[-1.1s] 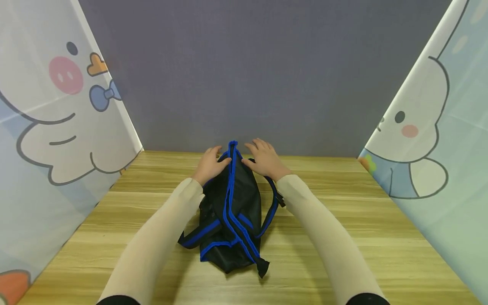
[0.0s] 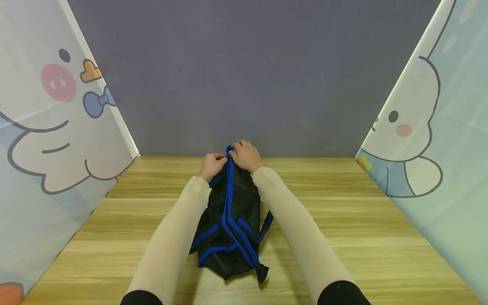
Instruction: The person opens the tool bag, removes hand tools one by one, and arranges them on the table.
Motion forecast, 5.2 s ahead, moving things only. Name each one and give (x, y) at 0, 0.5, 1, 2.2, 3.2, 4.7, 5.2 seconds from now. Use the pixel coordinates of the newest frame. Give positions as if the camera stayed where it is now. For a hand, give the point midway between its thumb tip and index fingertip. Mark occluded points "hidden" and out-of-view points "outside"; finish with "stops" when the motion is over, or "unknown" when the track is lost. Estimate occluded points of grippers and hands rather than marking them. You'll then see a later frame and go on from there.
right hand: (228, 149) (227, 151) (230, 149) (230, 157) (229, 162) (236, 156) (234, 160)

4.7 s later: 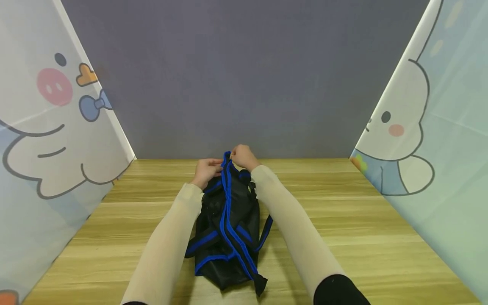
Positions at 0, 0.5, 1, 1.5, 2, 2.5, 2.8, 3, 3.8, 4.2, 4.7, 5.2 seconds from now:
left hand: (220, 165) (220, 164) (220, 164) (219, 163) (219, 162) (219, 161) (218, 161) (217, 161) (211, 160) (209, 161) stops
right hand: (233, 158) (232, 162) (226, 166) (227, 169) (227, 171) (225, 169) (225, 175) (225, 178) (224, 191) (222, 201) (222, 210) (222, 220)

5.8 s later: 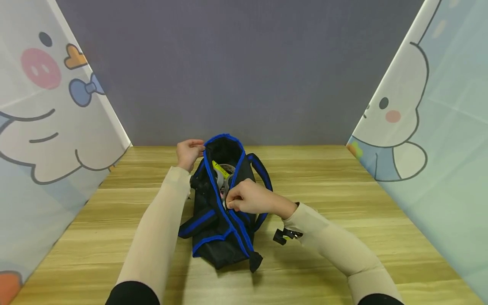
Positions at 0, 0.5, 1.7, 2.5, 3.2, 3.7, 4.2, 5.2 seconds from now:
left hand: (200, 144) (196, 144) (193, 146) (201, 152) (203, 189) (197, 201) (186, 209) (183, 212)
right hand: (227, 209) (235, 221) (247, 254) (239, 222) (225, 196) (248, 203) (261, 213) (265, 216)

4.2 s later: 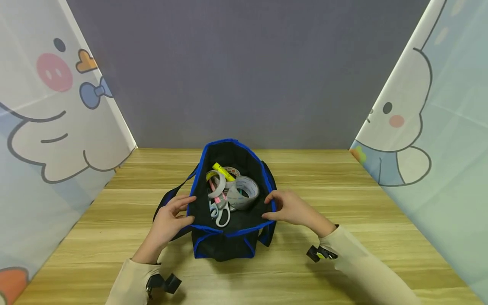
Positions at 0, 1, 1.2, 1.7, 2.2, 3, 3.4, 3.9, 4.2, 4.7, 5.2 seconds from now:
wide clear tape roll: (243, 192) (243, 192) (243, 192) (243, 192) (243, 192) (243, 192) (242, 193) (239, 195) (237, 197) (233, 196) (230, 184)
right hand: (264, 215) (268, 219) (268, 217) (267, 197) (235, 163) (239, 176) (241, 183) (241, 183) (240, 187) (238, 183) (236, 173)

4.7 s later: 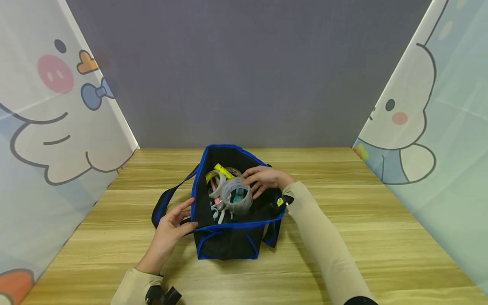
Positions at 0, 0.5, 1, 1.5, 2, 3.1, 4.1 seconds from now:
wide clear tape roll: (236, 196) (233, 184) (237, 172) (253, 160) (273, 150) (289, 157) (284, 168)
right hand: (241, 182) (238, 173) (246, 161) (263, 150) (286, 142) (301, 154) (296, 166)

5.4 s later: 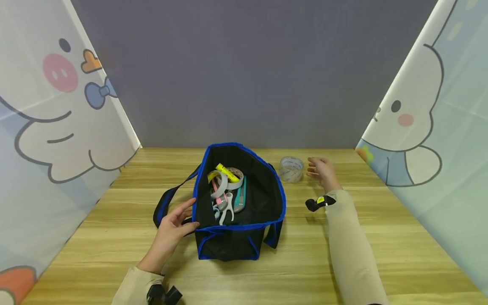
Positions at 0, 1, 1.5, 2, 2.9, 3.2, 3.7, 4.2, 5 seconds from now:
white tape roll with yellow core: (218, 184) (218, 184) (218, 184) (218, 184) (217, 184) (217, 184) (220, 180) (224, 169) (262, 146)
right hand: (313, 158) (274, 138) (247, 147) (226, 167) (220, 180) (220, 180) (223, 175) (232, 163) (276, 142)

